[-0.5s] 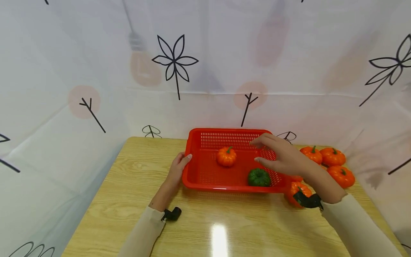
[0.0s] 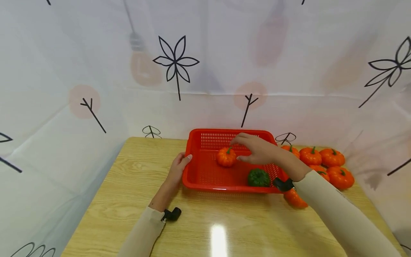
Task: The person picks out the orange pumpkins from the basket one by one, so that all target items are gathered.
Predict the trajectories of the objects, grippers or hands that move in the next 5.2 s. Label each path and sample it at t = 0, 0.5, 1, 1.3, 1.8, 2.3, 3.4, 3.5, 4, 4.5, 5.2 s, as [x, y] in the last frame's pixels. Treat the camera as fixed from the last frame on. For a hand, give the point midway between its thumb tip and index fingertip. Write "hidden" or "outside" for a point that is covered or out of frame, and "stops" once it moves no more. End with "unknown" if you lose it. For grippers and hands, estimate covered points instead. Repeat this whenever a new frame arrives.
small orange pumpkin: [226, 157] [226, 157] [225, 159] [225, 161] [225, 161] [226, 160] [247, 171] [250, 173] [269, 181] [288, 182] [312, 189]
right hand: [240, 152] [232, 155] [228, 161] [227, 163] [227, 163] [227, 163] [246, 174] [249, 176] [269, 181] [288, 182] [311, 189]

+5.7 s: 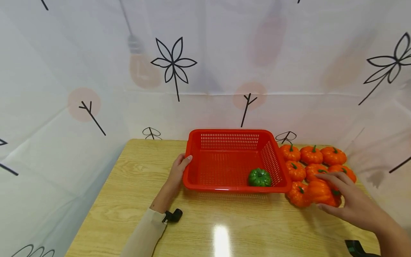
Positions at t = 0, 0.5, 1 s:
small orange pumpkin: [322, 193] [331, 195] [330, 198]
right hand: [322, 192] [330, 196] [331, 199]

